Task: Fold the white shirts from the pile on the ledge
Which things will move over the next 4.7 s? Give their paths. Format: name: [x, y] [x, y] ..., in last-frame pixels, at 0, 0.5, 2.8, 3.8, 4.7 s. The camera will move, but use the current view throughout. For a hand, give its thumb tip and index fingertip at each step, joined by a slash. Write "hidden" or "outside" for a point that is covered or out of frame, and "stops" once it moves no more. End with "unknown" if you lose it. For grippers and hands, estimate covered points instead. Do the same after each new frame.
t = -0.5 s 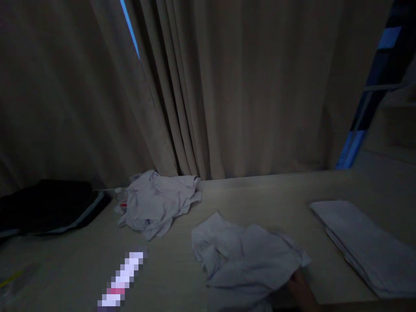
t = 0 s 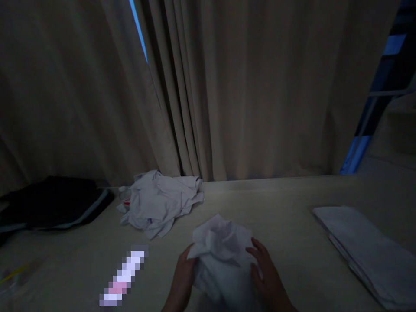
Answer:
white collared shirt: [223, 264] [182, 289] [234, 236] [235, 238] [236, 239]
left hand: [202, 251]/[207, 244] [154, 268]/[166, 265] [200, 211]/[196, 214] [224, 206]/[222, 208] [231, 214]/[226, 207]
right hand: [252, 266]/[245, 249] [206, 277]/[202, 244] [264, 205]/[267, 208] [243, 206]/[246, 208] [242, 213]/[245, 206]

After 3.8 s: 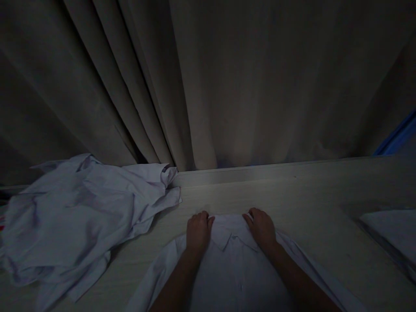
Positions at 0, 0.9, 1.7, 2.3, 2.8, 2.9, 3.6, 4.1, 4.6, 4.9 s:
white collared shirt: [233, 282] [235, 285] [238, 269] [239, 270] [237, 265] [236, 267] stops
left hand: [212, 218]/[208, 219] [225, 233]/[215, 216] [240, 214]/[237, 215] [240, 210]/[239, 212] [226, 209]/[225, 208] [215, 210]/[212, 211] [209, 215]/[210, 218] stops
right hand: [245, 214]/[248, 216] [244, 229]/[247, 212] [250, 230]/[244, 218] [250, 229]/[245, 215] [246, 212]/[249, 213] [247, 213]/[249, 214] [252, 213]/[253, 217] [253, 210]/[250, 214] [252, 210]/[251, 214] [248, 212]/[249, 216]

